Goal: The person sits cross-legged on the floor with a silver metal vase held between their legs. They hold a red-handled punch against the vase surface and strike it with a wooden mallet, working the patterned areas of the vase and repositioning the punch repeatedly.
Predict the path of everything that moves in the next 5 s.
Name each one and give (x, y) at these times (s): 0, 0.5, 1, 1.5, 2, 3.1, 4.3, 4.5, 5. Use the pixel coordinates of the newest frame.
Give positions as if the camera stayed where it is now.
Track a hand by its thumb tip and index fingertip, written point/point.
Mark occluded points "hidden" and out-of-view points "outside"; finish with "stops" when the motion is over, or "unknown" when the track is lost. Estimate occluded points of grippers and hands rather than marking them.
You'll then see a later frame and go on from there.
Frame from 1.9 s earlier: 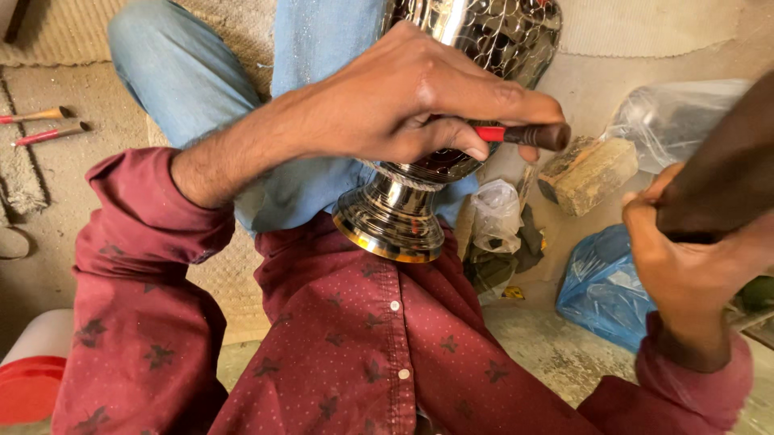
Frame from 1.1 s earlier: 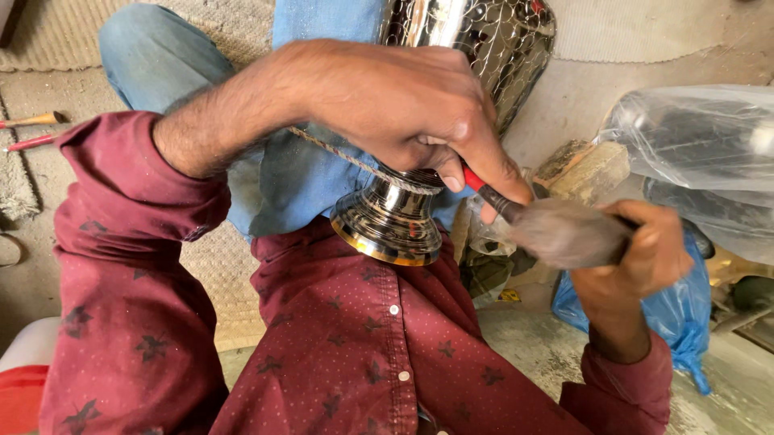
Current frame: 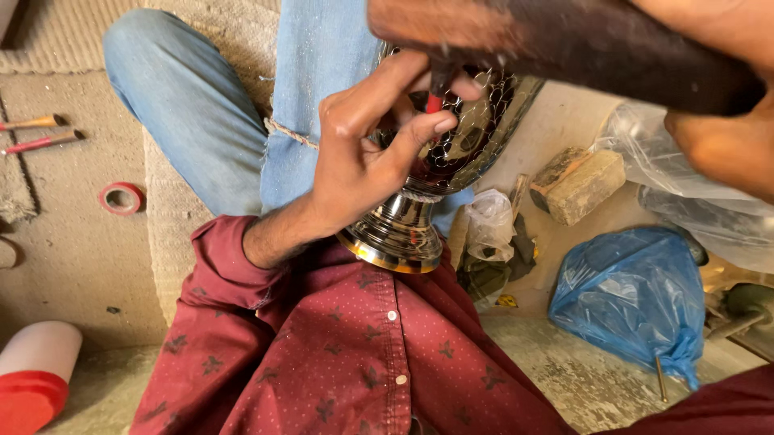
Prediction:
red-handled metal punch: (435, 97) (386, 97) (193, 106) (195, 78) (413, 93) (470, 192) (415, 89) (415, 91) (443, 109)
dark wooden mallet: (568, 42) (570, 154) (571, 221) (499, 191) (548, 207) (538, 237) (744, 100) (740, 135) (592, 86)
left hand: (444, 119)/(437, 56) (396, 97)/(341, 42) (223, 103)/(149, 75) (232, 81)/(162, 40) (412, 121)/(439, 57) (441, 196)/(514, 227) (433, 117)/(406, 49) (431, 118)/(405, 52) (447, 134)/(459, 67)

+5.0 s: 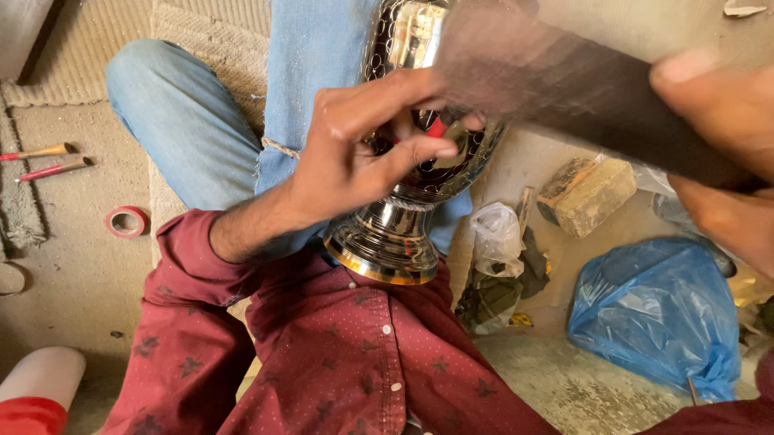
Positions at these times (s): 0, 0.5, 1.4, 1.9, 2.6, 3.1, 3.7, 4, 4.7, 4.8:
red-handled metal punch: (440, 123) (453, 142) (464, 210) (477, 203) (477, 188) (395, 132) (419, 145) (452, 154) (451, 213) (449, 217)
dark wooden mallet: (593, 97) (598, 115) (619, 310) (624, 269) (565, 223) (542, 94) (560, 111) (661, 135) (545, 289) (565, 300)
left hand: (446, 148)/(453, 81) (451, 163)/(471, 110) (446, 218)/(515, 229) (457, 219)/(533, 225) (457, 198)/(521, 183) (416, 140)/(383, 97) (425, 156)/(424, 111) (438, 165)/(477, 132) (430, 221)/(493, 227) (426, 219)/(492, 234)
right hand: (670, 162)/(673, 110) (663, 181)/(694, 121) (586, 246)/(615, 247) (547, 242)/(621, 248) (554, 229)/(605, 220) (623, 158)/(639, 113) (621, 177)/(653, 105) (621, 212)/(668, 157) (522, 236)/(543, 239) (522, 235)/(543, 242)

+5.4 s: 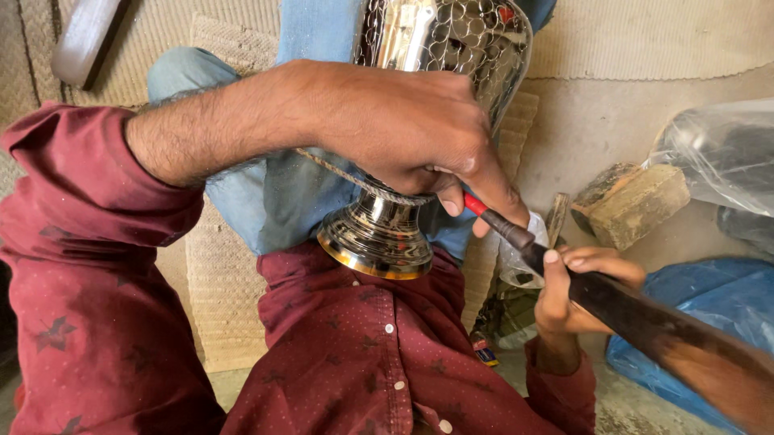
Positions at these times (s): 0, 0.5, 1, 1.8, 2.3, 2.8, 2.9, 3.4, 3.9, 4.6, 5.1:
red-handled metal punch: (481, 210) (477, 175) (474, 168) (405, 150) (476, 183) (479, 203) (486, 195) (470, 221) (253, 69) (227, 133) (232, 135)
dark wooden mallet: (659, 332) (685, 239) (599, 174) (530, 121) (701, 221) (563, 234) (590, 225) (581, 306) (512, 237) (472, 251) (472, 251)
patterned silver metal vase: (426, 109) (426, 109) (426, 109) (426, 109) (426, 109) (426, 109) (426, 109) (426, 109) (426, 109) (410, 120) (409, 124)
left hand: (458, 220)/(538, 232) (456, 186)/(523, 165) (449, 172)/(507, 144) (421, 154)/(406, 120) (437, 178)/(510, 163) (448, 205)/(529, 201) (460, 214)/(536, 198) (447, 224)/(513, 246) (282, 92)/(255, 40) (246, 141)/(215, 114) (252, 145)/(222, 116)
right hand: (555, 251)/(601, 259) (590, 236)/(702, 233) (609, 216)/(656, 184) (661, 189)/(673, 149) (627, 225)/(684, 196) (557, 240)/(615, 246) (543, 240)/(622, 244) (551, 247)/(575, 254) (489, 231)/(505, 220) (473, 176)/(474, 158) (465, 152)/(467, 162)

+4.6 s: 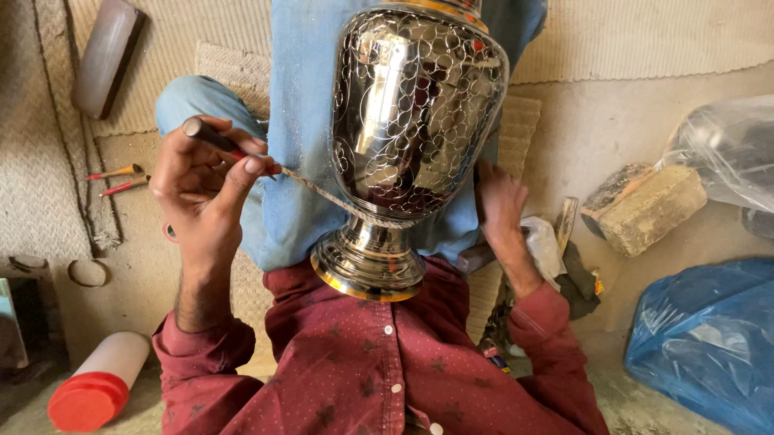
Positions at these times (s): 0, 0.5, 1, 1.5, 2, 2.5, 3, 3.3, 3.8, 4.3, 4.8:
red-handled metal punch: (236, 150) (241, 152) (292, 150) (486, 178) (483, 218) (485, 213) (479, 180) (463, 168) (415, 161) (380, 159) (414, 164)
dark wooden mallet: (484, 254) (484, 254) (489, 252) (602, 208) (652, 319) (649, 287) (600, 198) (720, 134) (564, 111) (550, 103) (534, 121)
left hand: (254, 157)/(224, 132) (260, 160)/(231, 134) (315, 161)/(298, 121) (475, 207)/(538, 166) (460, 224)/(544, 237) (460, 219)/(546, 224) (431, 180)/(518, 151) (426, 178)/(481, 136) (416, 169)/(413, 128) (406, 168)/(351, 138) (421, 172)/(405, 151)
right hand: (484, 178)/(484, 161) (475, 155)/(477, 164) (510, 255)/(501, 226) (567, 242)/(589, 216) (554, 286)/(599, 280) (563, 253)/(615, 259) (596, 226)/(705, 208) (641, 201)/(671, 148) (665, 186)/(659, 103) (681, 149)/(624, 77) (666, 182)/(651, 86)

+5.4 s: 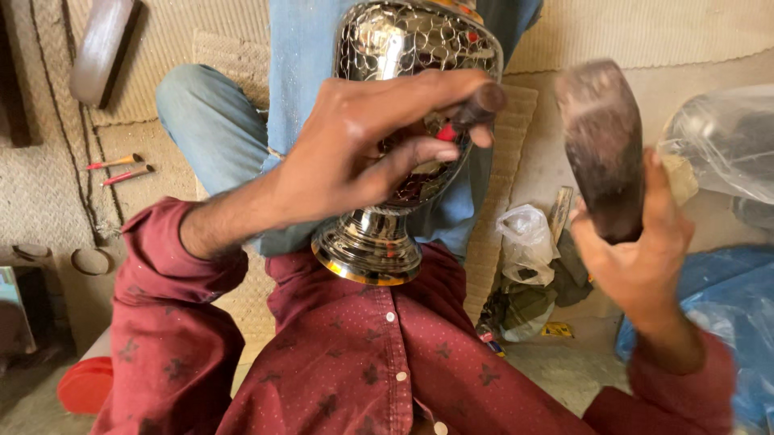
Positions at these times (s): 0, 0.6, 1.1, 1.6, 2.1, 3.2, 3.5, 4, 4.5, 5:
red-handled metal punch: (455, 126) (473, 214) (475, 202) (461, 151) (420, 138) (454, 119) (492, 167) (488, 196) (472, 236) (488, 215)
dark wooden mallet: (602, 147) (630, 277) (563, 238) (692, 106) (547, 75) (669, 181) (652, 240) (681, 320) (602, 366) (671, 352)
left hand: (449, 158)/(488, 99) (450, 219)/(526, 238) (442, 204)/(526, 206) (441, 162)/(482, 111) (423, 154)/(417, 104) (456, 150)/(473, 72) (474, 197)/(548, 152) (462, 214)/(547, 194) (439, 216)/(516, 269) (454, 222)/(547, 247)
right hand: (587, 210)/(651, 163) (539, 250)/(607, 253) (552, 237)/(603, 235) (608, 191)/(674, 129) (651, 148)/(656, 44) (579, 236)/(616, 162) (530, 263)/(614, 231) (584, 267)/(622, 276) (550, 269)/(577, 280) (572, 274)/(625, 287)

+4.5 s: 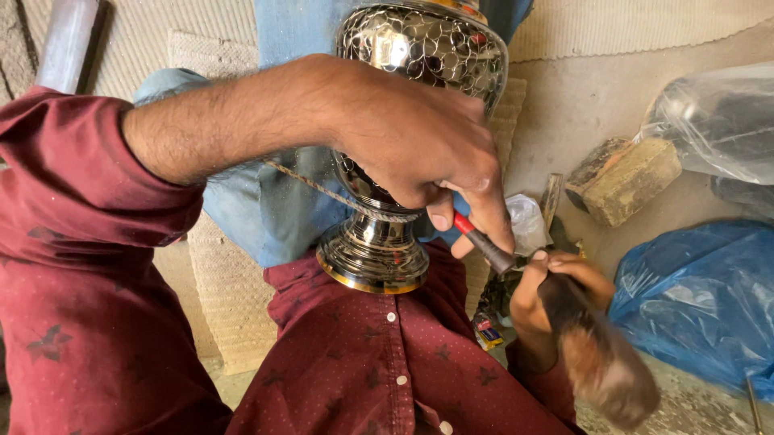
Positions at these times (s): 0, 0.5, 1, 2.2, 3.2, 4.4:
red-handled metal punch: (469, 231) (485, 210) (490, 205) (441, 131) (507, 203) (519, 201)
dark wooden mallet: (595, 344) (660, 327) (584, 236) (647, 69) (704, 280) (646, 292)
left hand: (436, 213)/(515, 261) (451, 218)/(545, 238) (452, 210)/(551, 215) (447, 148)/(445, 71) (473, 220)/(576, 211) (484, 223)/(589, 218)
right hand: (542, 254)/(568, 263) (563, 258)/(614, 268) (560, 250)/(631, 250) (657, 140)/(679, 45) (584, 244)/(639, 238) (585, 245)/(630, 250)

